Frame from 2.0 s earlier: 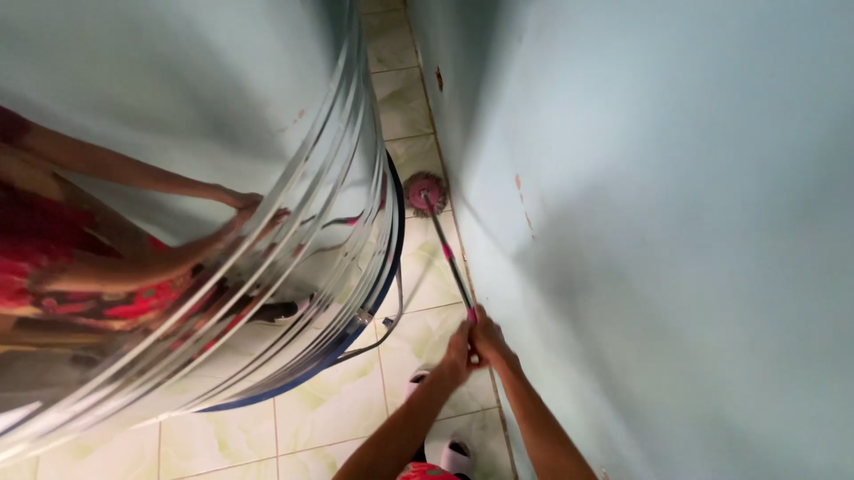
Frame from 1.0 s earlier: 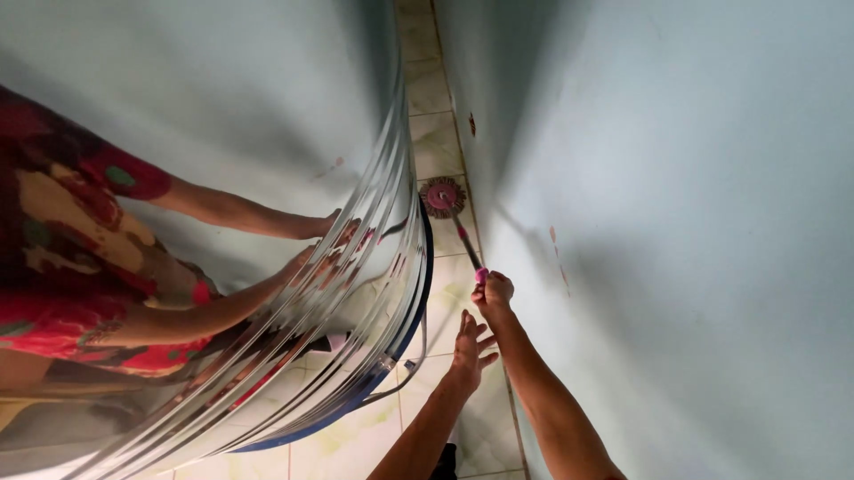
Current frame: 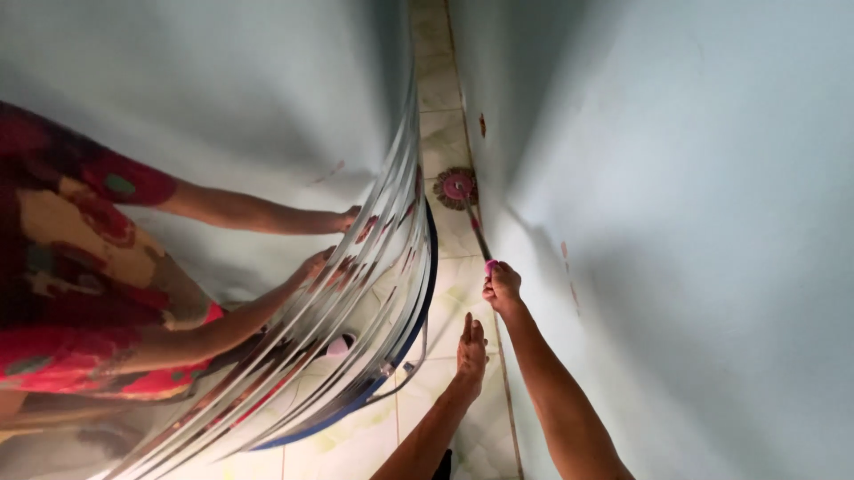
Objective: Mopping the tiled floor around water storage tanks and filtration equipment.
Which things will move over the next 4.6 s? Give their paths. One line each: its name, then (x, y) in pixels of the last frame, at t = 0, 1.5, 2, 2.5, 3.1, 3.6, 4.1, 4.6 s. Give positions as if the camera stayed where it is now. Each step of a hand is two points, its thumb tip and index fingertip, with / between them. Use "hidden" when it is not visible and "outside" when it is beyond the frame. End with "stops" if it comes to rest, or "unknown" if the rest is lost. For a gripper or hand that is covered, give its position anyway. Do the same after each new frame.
pink spin mop with metal handle: (476, 228) (504, 433) (481, 384) outside outside outside outside outside
left hand: (475, 321)/(466, 314) outside outside/(498, 469) outside outside outside outside outside
right hand: (490, 266)/(489, 267) outside outside outside outside outside outside outside

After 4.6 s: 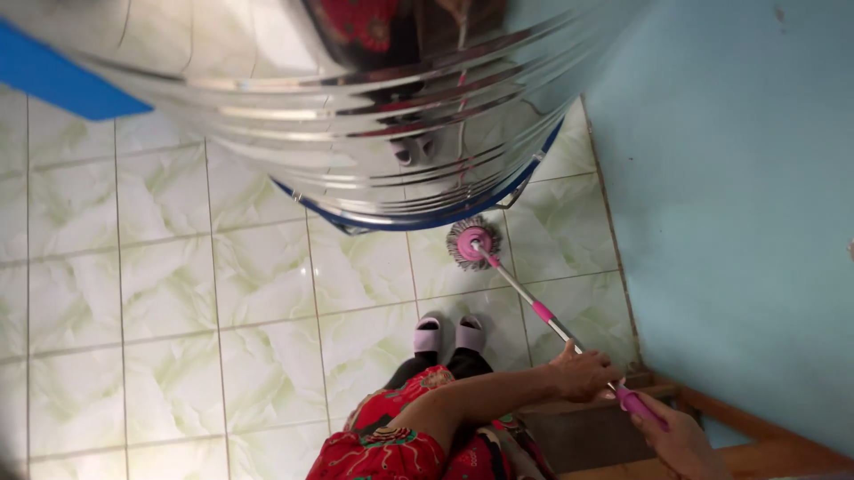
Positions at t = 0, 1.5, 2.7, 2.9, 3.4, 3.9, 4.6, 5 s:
pink spin mop with metal handle: (542, 311) (326, 382) (304, 368) (255, 351) (115, 294) (63, 283) (5, 164) (1, 166)
left hand: (613, 396)/(622, 379) (379, 435)/(383, 425) (381, 385)/(396, 389) (328, 362)/(345, 365) (167, 318)/(192, 318) (112, 308)/(116, 308) (47, 203)/(60, 198) (21, 232)/(36, 229)
right hand: (634, 416)/(631, 393) (414, 440)/(420, 412) (371, 418)/(366, 407) (305, 390)/(304, 382) (170, 325)/(177, 316) (110, 312)/(105, 312) (38, 204)/(36, 203) (9, 235)/(10, 231)

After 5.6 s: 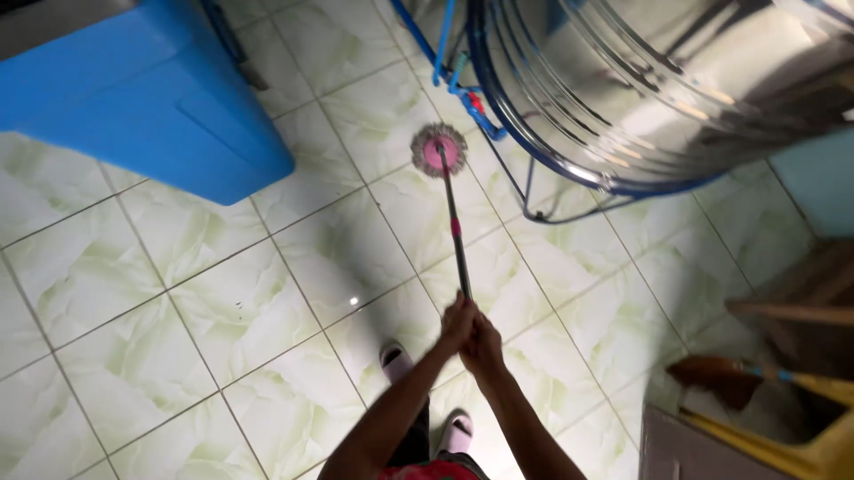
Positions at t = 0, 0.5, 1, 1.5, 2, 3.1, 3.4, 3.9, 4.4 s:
pink spin mop with metal handle: (455, 228) (489, 302) (534, 477) (581, 453) (629, 454) (797, 359) (766, 374) (695, 450) (717, 371)
left hand: (474, 302)/(475, 305) (493, 386)/(480, 364) outside outside outside (764, 414)/(745, 397) (738, 435)/(723, 417) outside (734, 458)/(713, 436)
right hand: (479, 311)/(468, 308) (498, 400)/(488, 393) outside outside outside (778, 426)/(770, 414) (749, 449)/(739, 431) outside (734, 466)/(719, 447)

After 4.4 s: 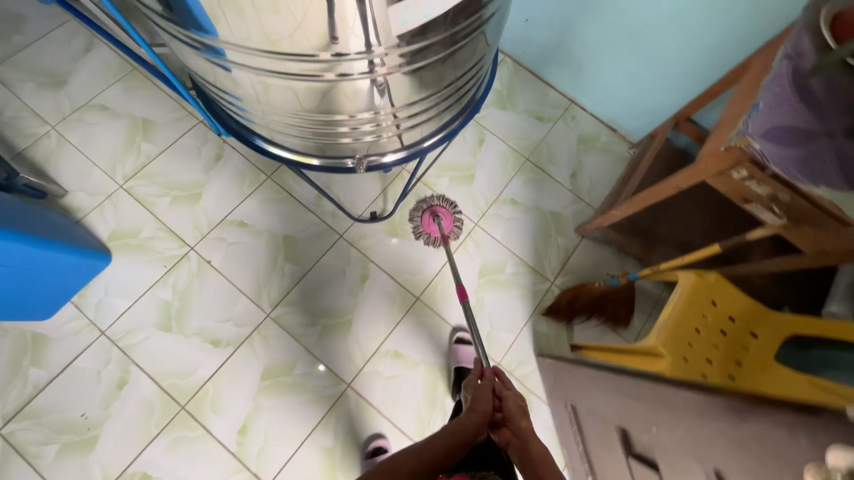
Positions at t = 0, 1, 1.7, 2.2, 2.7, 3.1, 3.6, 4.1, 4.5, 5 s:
pink spin mop with metal handle: (462, 293) (478, 277) (389, 360) (424, 452) outside (311, 479) outside (247, 466) (154, 437) (128, 442)
left hand: (488, 369)/(480, 357) (522, 355)/(508, 350) (453, 426)/(466, 429) outside/(526, 479) outside (408, 478)/(417, 472) outside (344, 454)/(324, 449) (255, 410)/(252, 415) (211, 402)/(223, 392)
right hand: (497, 377)/(490, 365) (532, 363)/(524, 352) (465, 417)/(456, 409) outside outside outside outside (348, 455)/(339, 449) (242, 419)/(237, 423) (229, 381)/(226, 387)

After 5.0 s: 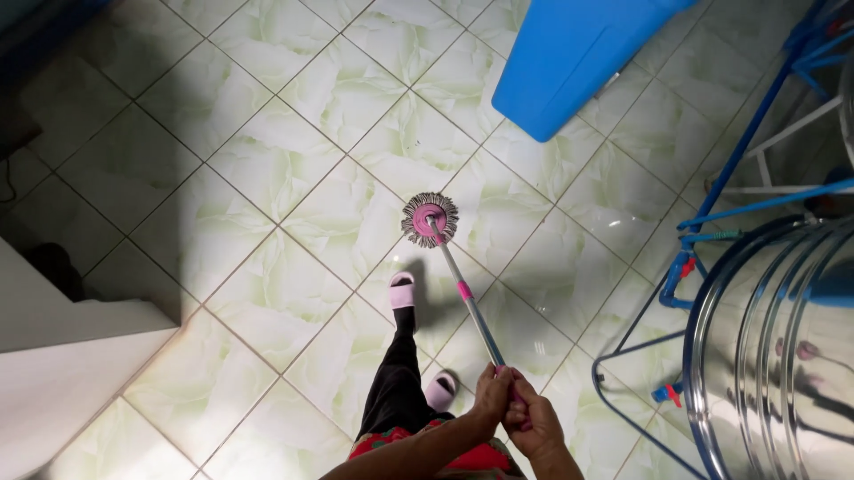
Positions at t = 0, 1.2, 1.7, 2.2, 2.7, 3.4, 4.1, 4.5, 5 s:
pink spin mop with metal handle: (464, 291) (436, 130) (404, 12) (407, 25) outside outside (332, 10) outside outside
left hand: (505, 370)/(510, 375) (485, 170)/(464, 173) (446, 53)/(432, 65) (474, 50)/(463, 65) outside outside (400, 20)/(390, 36) outside outside
right hand: (520, 382)/(511, 374) (495, 181)/(485, 179) (451, 46)/(443, 46) (483, 35)/(472, 42) outside outside (402, 1)/(394, 6) outside outside

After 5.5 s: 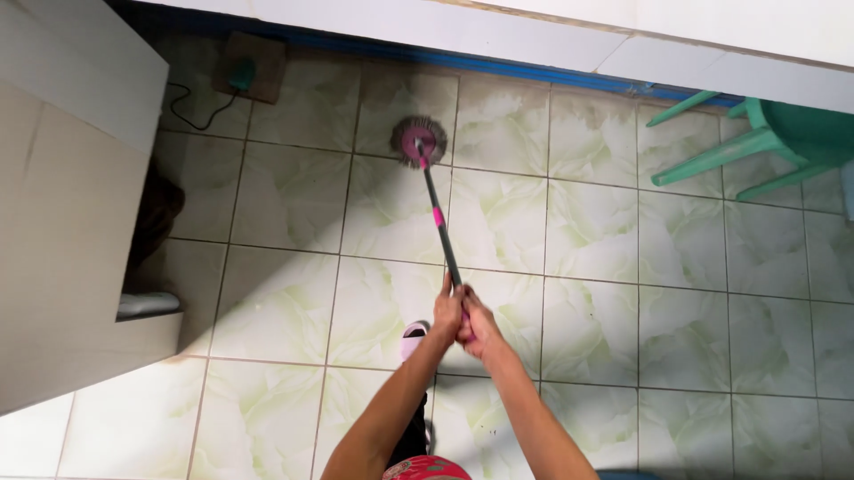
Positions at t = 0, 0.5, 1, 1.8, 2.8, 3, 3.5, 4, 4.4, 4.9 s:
pink spin mop with metal handle: (438, 216) (407, 406) (352, 286) (298, 180) (206, 291) (184, 216) (216, 219) (258, 125) (276, 123) (233, 157)
left hand: (461, 287)/(448, 272) outside/(447, 464) (393, 359)/(388, 347) (325, 251)/(320, 239) (247, 368)/(249, 349) (228, 280)/(228, 267) (244, 303)/(241, 287) (291, 192)/(289, 183) (327, 191)/(317, 185) (307, 211)/(293, 210)
right hand: (465, 294)/(462, 288) outside (399, 371)/(393, 358) (324, 255)/(319, 250) (247, 376)/(244, 367) (221, 285)/(216, 285) (245, 313)/(243, 302) (295, 195)/(285, 193) (318, 181)/(311, 186) (310, 211)/(304, 211)

